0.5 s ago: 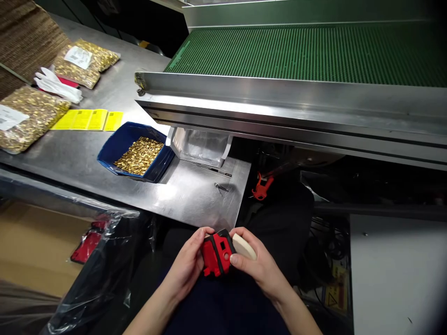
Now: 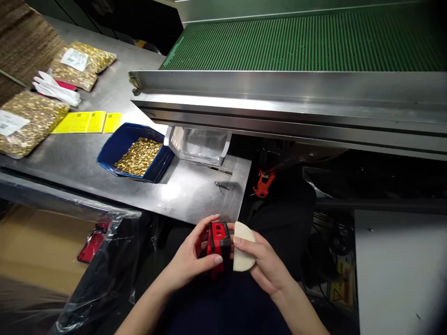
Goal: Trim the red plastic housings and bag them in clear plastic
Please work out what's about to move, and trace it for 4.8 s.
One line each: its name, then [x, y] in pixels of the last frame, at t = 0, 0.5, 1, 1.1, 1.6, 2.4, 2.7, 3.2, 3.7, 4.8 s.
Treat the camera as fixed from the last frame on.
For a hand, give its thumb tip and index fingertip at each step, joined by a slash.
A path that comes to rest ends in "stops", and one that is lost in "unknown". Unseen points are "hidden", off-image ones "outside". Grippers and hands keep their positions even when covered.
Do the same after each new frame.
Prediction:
red and black plastic housing: [217, 245] [216, 249] [215, 257] [218, 251] [221, 247] [207, 270] [207, 276] [211, 282] [211, 282] [204, 277]
beige half-round pad: [244, 247] [239, 250] [237, 249] [241, 251] [242, 247] [247, 272] [237, 282] [221, 294] [219, 290] [228, 276]
left hand: [222, 256]/[220, 218] [215, 235]/[218, 221] [210, 227]/[218, 233] [211, 227]/[220, 231] [216, 230]/[226, 229] [200, 242]/[209, 236] [202, 242]/[218, 240] [207, 246]/[222, 246] [207, 246]/[221, 246] [206, 242]/[218, 246]
right hand: [233, 239]/[227, 227] [222, 260]/[225, 258] [223, 260]/[223, 257] [227, 250]/[226, 247] [231, 238]/[229, 236] [236, 283]/[233, 276] [236, 294]/[235, 293] [230, 298]/[235, 298] [224, 293]/[229, 292] [226, 282]/[226, 280]

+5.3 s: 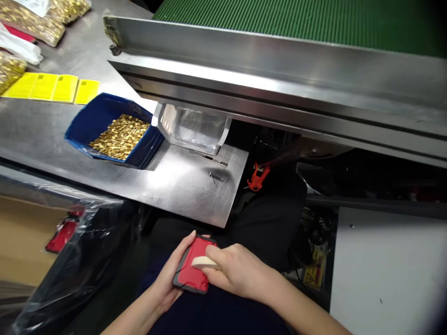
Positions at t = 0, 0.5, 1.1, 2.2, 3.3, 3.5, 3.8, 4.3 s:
red and black plastic housing: [196, 264] [197, 256] [192, 268] [193, 270] [169, 279] [168, 267] [137, 303] [193, 225]
beige half-round pad: [205, 263] [212, 268] [208, 263] [173, 172] stops
orange air blow gun: [258, 177] [258, 177] [258, 177] [256, 180] [216, 278] [220, 272] [208, 308] [256, 202]
left hand: [199, 236]/[208, 240] [200, 233]/[203, 241] [196, 234]/[205, 252] [207, 232]/[214, 239] [178, 241]/[186, 238] [181, 271]/[175, 235] [133, 282]/[167, 244] [200, 232]/[195, 201]
right hand: [207, 275]/[212, 273] [210, 273]/[214, 266] [213, 271]/[216, 272] [265, 187]/[260, 182] [234, 278]/[236, 276] [239, 269]/[243, 271] [233, 295]/[239, 297] [258, 199]/[252, 190]

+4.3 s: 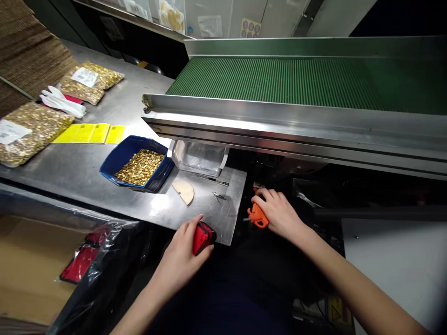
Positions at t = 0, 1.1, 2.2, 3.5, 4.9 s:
red and black plastic housing: [203, 237] [199, 216] [199, 216] [200, 218] [198, 255]
orange air blow gun: [258, 215] [251, 198] [259, 195] stops
small clear plastic bag: hidden hidden [234, 208] [175, 261] [187, 242]
left hand: [209, 245]/[203, 217] [210, 151]/[207, 150] [237, 228]/[232, 225] [176, 267]/[167, 293] [183, 248]/[178, 265]
right hand: [259, 212]/[254, 204] [259, 192]/[252, 185] [229, 217]/[235, 227] [198, 227]/[196, 237] [207, 269]/[208, 269]

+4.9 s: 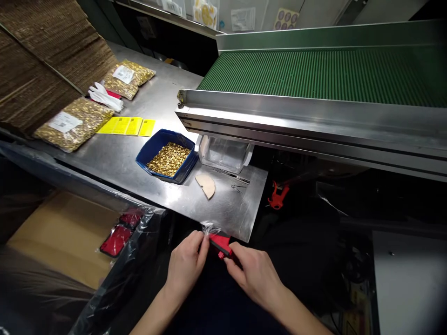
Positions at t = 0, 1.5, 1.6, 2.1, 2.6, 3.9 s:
red and black plastic housing: [221, 245] [234, 245] [235, 248] [237, 260] [239, 270] [251, 258]
small clear plastic bag: [210, 231] [234, 248] [235, 253] [236, 264] [232, 275] [251, 262]
left hand: [206, 236]/[201, 251] [242, 274]/[250, 247] [240, 278]/[248, 241] [240, 277]/[237, 224] [230, 286]/[245, 269] [228, 272]/[234, 279]
right hand: [229, 259]/[229, 259] [244, 232]/[236, 243] [245, 234]/[234, 246] [251, 267]/[251, 273] [261, 286]/[258, 294] [278, 262]/[281, 273]

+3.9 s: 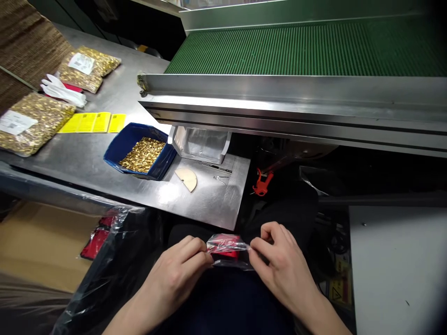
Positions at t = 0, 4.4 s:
left hand: [204, 263]/[211, 268] [147, 155]/[139, 154]

